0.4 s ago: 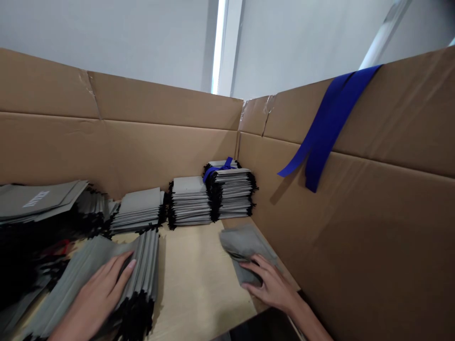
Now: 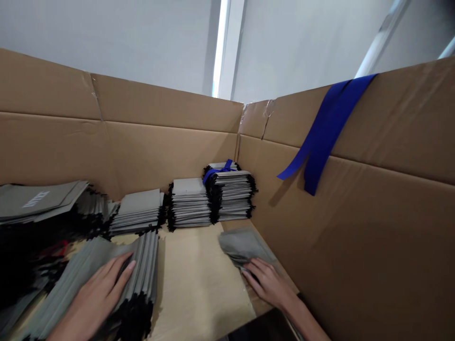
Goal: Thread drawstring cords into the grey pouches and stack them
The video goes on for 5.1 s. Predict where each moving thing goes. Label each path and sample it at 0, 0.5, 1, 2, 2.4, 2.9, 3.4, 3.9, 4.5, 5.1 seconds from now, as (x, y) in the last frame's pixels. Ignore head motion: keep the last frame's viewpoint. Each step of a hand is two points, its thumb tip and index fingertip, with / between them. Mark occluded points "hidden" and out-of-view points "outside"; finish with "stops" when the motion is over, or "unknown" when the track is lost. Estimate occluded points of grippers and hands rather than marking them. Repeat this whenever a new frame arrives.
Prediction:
small pile of grey pouches without cords: (246, 251) (248, 250) (242, 257) (232, 266) (233, 264) (236, 264) (239, 264) (243, 263) (242, 266) (240, 266)
left hand: (127, 270)/(134, 258) (236, 279)/(238, 292) (239, 257)/(236, 253) (221, 249)/(210, 240) (218, 247)/(214, 242) (219, 248)/(221, 249) (234, 257)/(233, 249) (223, 253)/(215, 245) (220, 252)/(212, 243) (219, 252)/(217, 245)
right hand: (247, 271)/(242, 271) (247, 260)/(241, 262) (239, 255)/(234, 245) (240, 251)/(238, 248) (241, 251)/(239, 247) (236, 255)/(235, 247) (230, 248)/(230, 249) (235, 257)/(225, 250) (235, 246)/(235, 236) (223, 254)/(224, 251)

